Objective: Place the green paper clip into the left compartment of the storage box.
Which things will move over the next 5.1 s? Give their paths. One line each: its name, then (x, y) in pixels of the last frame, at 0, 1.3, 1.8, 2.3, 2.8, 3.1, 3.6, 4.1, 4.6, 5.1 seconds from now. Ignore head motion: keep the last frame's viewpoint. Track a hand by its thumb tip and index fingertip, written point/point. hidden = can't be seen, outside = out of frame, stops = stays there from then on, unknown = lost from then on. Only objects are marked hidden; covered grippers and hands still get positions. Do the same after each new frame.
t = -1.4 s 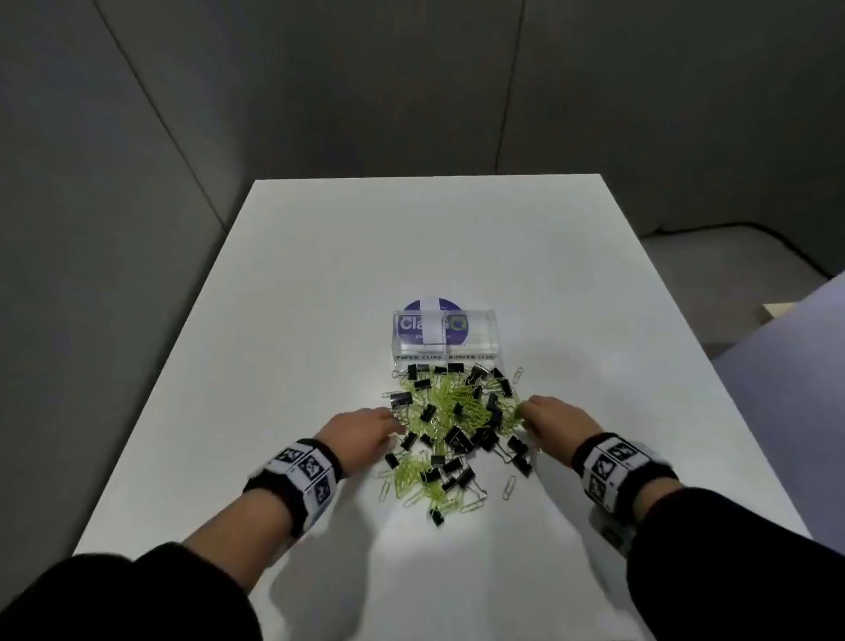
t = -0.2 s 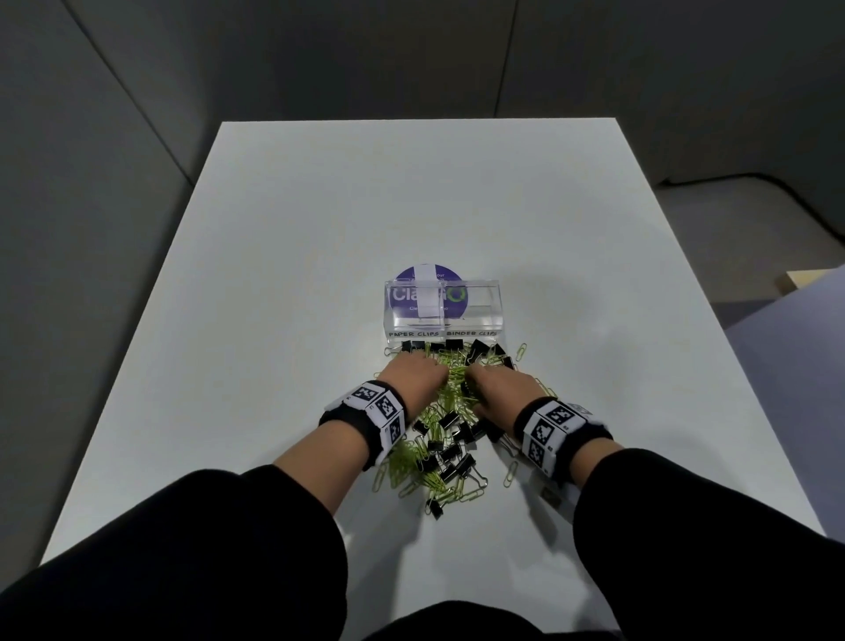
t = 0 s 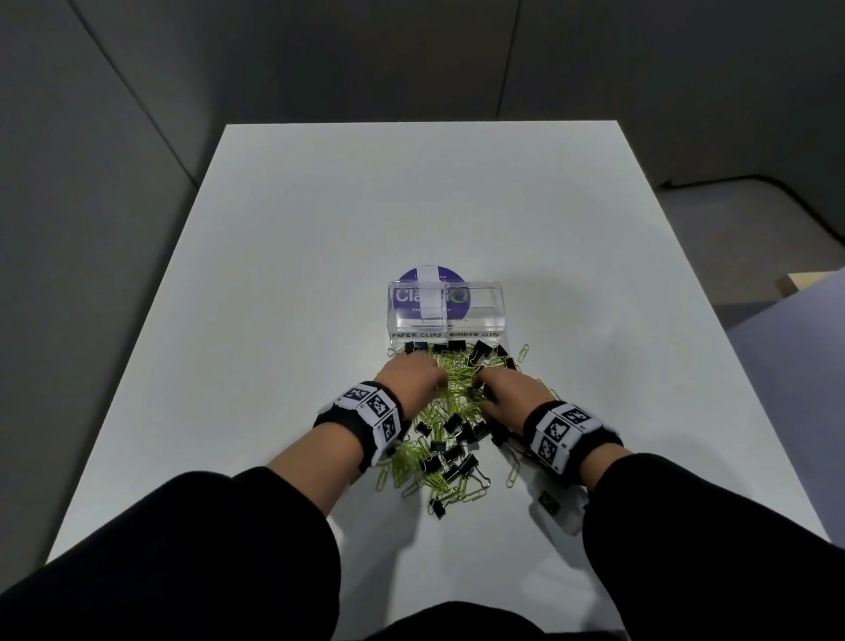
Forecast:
bunch of green paper clips: hidden hidden hidden hidden hidden (436, 376) (408, 329) (389, 280) (426, 313) hidden
bunch of green paper clips: hidden (484, 375) (537, 377) (511, 390) (509, 400) (509, 384) (467, 315) (417, 281) hidden hidden
left hand: (446, 384)/(448, 378) (425, 375)/(427, 386) (435, 369)/(439, 372) (448, 386)/(449, 360) (446, 383)/(441, 367) (444, 373)/(436, 366) (409, 330)/(408, 334) (388, 282)/(388, 284) (421, 313)/(428, 312) (413, 387)/(426, 367)
right hand: (481, 396)/(473, 383) (488, 371)/(480, 374) (530, 369)/(554, 380) (501, 391)/(521, 401) (499, 397)/(516, 400) (500, 380)/(515, 385) (459, 317)/(461, 326) (413, 286)/(412, 284) (478, 348)/(472, 349) (493, 382)/(468, 352)

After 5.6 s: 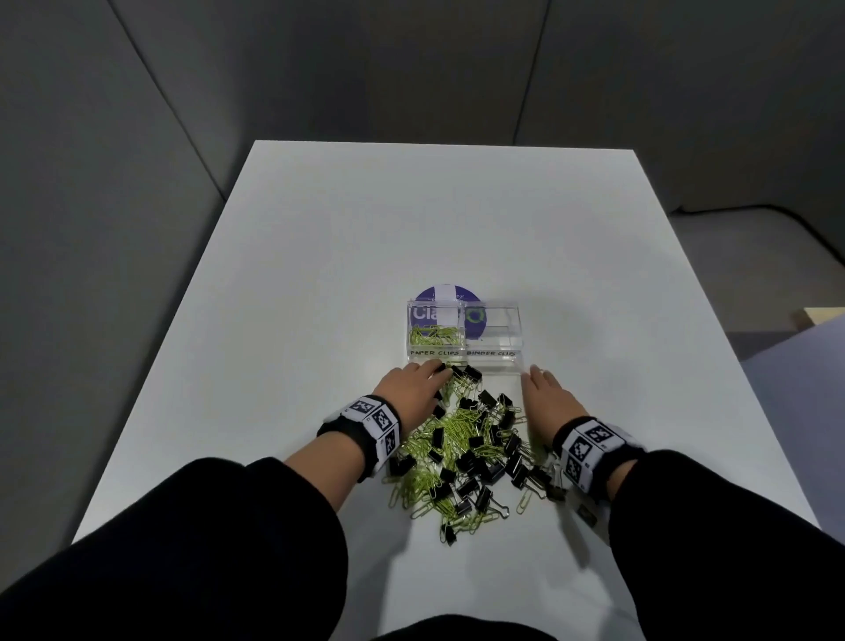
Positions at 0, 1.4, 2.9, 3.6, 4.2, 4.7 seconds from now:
left hand: (439, 394)/(453, 362) (420, 378)/(424, 366) (427, 393)/(424, 393) (435, 393)/(444, 382) (412, 394)/(420, 381) (422, 411)/(421, 376)
right hand: (536, 431)/(522, 370) (520, 387)/(518, 376) (450, 398)/(444, 381) (475, 388)/(469, 382) (466, 399)/(459, 401) (493, 375)/(489, 377)

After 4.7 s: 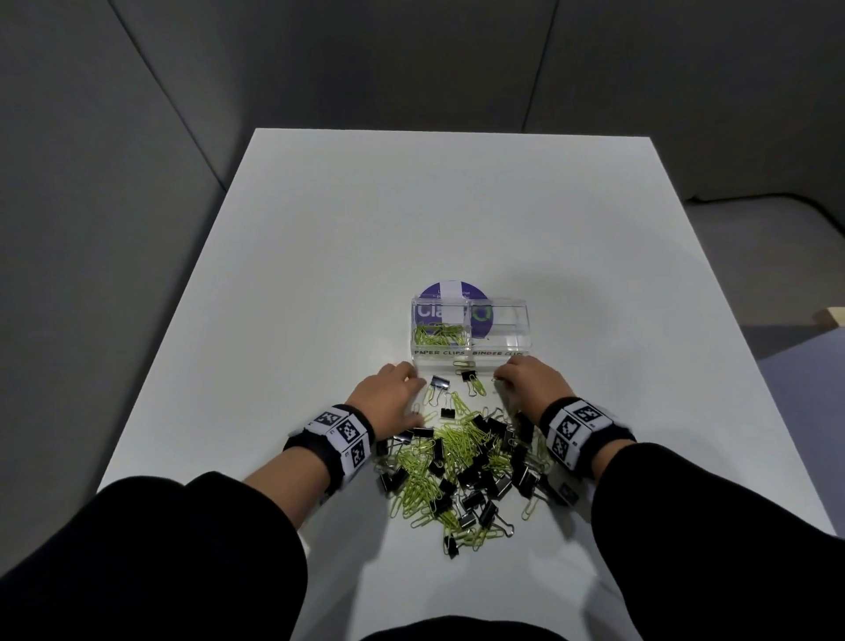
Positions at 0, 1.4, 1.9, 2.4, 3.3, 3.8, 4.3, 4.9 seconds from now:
left hand: (426, 413)/(426, 375) (430, 387)/(431, 393) (452, 414)/(458, 396) (452, 410)/(463, 385) (444, 397)/(440, 385) (426, 392)/(430, 394) (434, 410)/(425, 421) (453, 433)/(455, 412)
right hand: (500, 376)/(495, 378) (496, 380)/(493, 379) (487, 395)/(490, 389) (469, 438)/(478, 411) (485, 410)/(485, 414) (487, 398)/(495, 404) (473, 415)/(499, 437) (463, 454)/(483, 426)

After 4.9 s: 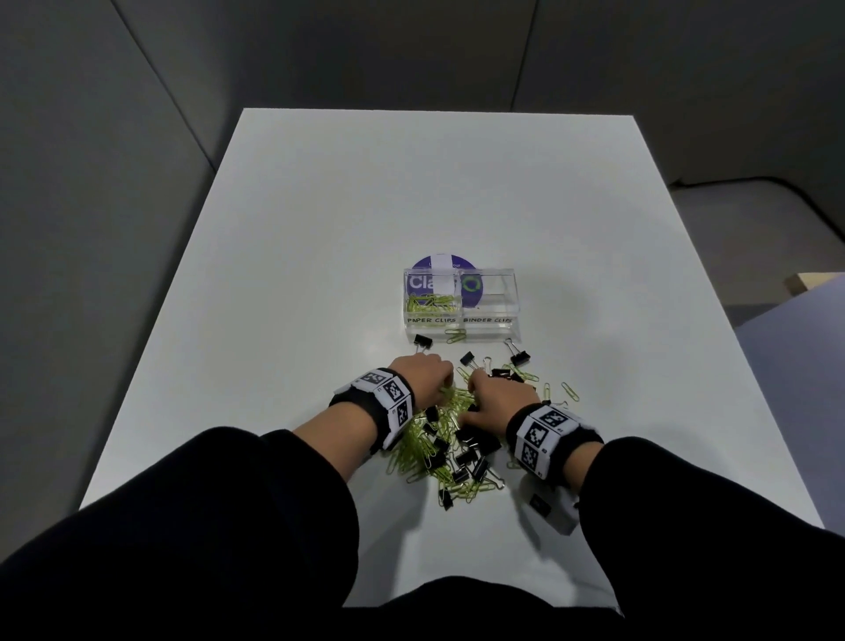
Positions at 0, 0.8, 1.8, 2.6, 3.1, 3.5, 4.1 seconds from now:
bunch of green paper clips: (446, 390) (435, 387) (405, 276) (450, 298) hidden hidden hidden
bunch of green paper clips: (469, 395) (471, 389) (431, 275) hidden hidden hidden hidden
left hand: (446, 395)/(448, 376) (434, 388)/(431, 378) (402, 272)/(400, 279) (441, 301)/(449, 299) (431, 378)/(437, 360) (430, 365)/(426, 355) (394, 367)/(391, 368)
right hand: (456, 414)/(474, 389) (468, 392)/(480, 389) (429, 278)/(426, 268) (469, 377)/(453, 349) (472, 382)/(459, 364) (473, 361)/(468, 353) (466, 389)/(469, 373)

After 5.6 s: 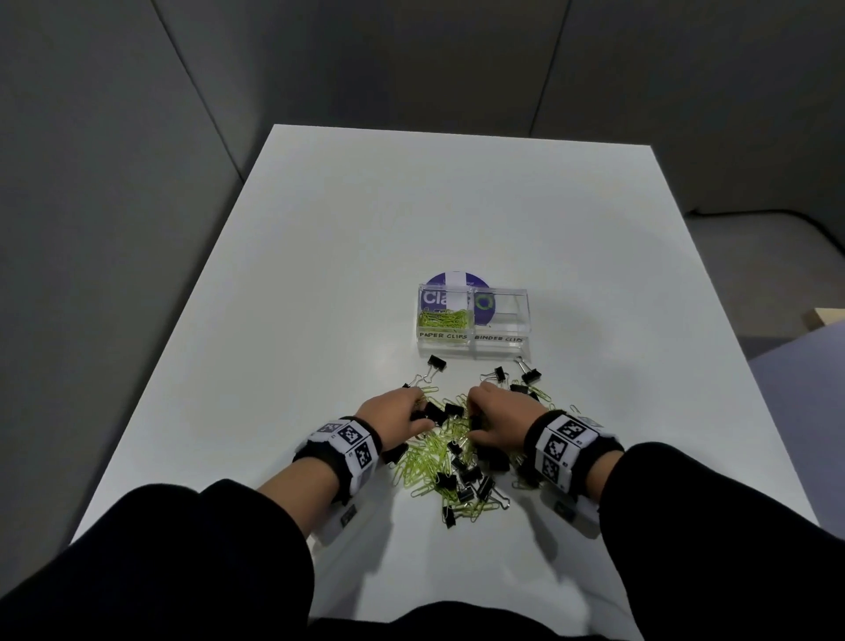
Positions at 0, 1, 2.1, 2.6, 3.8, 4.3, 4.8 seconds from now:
bunch of green paper clips: hidden hidden (433, 407) (448, 411) (445, 402) (439, 397) (421, 295)
bunch of green paper clips: hidden hidden (456, 413) (463, 411) (465, 406) (488, 394) (458, 292)
left hand: (435, 419)/(417, 407) (409, 364)/(415, 373) (429, 426)/(439, 379) (445, 428)/(459, 385) (442, 402)/(439, 388) (435, 388)/(437, 384) (425, 296)/(425, 295)
right hand: (465, 432)/(471, 409) (467, 408)/(451, 401) (449, 435)/(472, 392) (457, 426)/(472, 394) (477, 423)/(467, 398) (488, 385)/(484, 386) (466, 289)/(460, 289)

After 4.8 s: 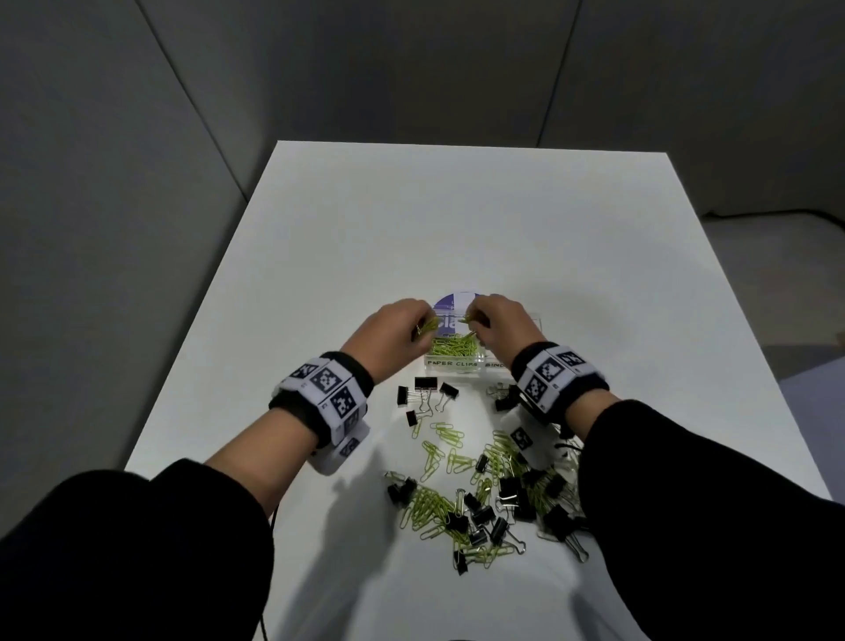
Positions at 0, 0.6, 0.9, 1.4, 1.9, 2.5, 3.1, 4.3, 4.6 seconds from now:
bunch of green paper clips: (428, 326) (463, 341) hidden hidden hidden hidden hidden hidden hidden
pile of green paper clips and black binder clips: (485, 493) (485, 493) (485, 493) (500, 499) (487, 485) (478, 484) (470, 471) stops
left hand: (432, 327)/(432, 326) (462, 330)/(465, 329) (444, 360)/(448, 358) (407, 523)/(420, 449) (427, 489)/(426, 465) (415, 414)/(409, 417) (441, 410)/(441, 410) (440, 457)/(442, 423) (432, 443)/(441, 426)
right hand: (475, 318)/(469, 317) (523, 361)/(511, 361) (576, 410)/(573, 403) (600, 551)/(595, 473) (536, 498)/(533, 475) (531, 467)/(526, 453) (473, 422)/(468, 413) (485, 427)/(474, 416) (484, 422)/(477, 416)

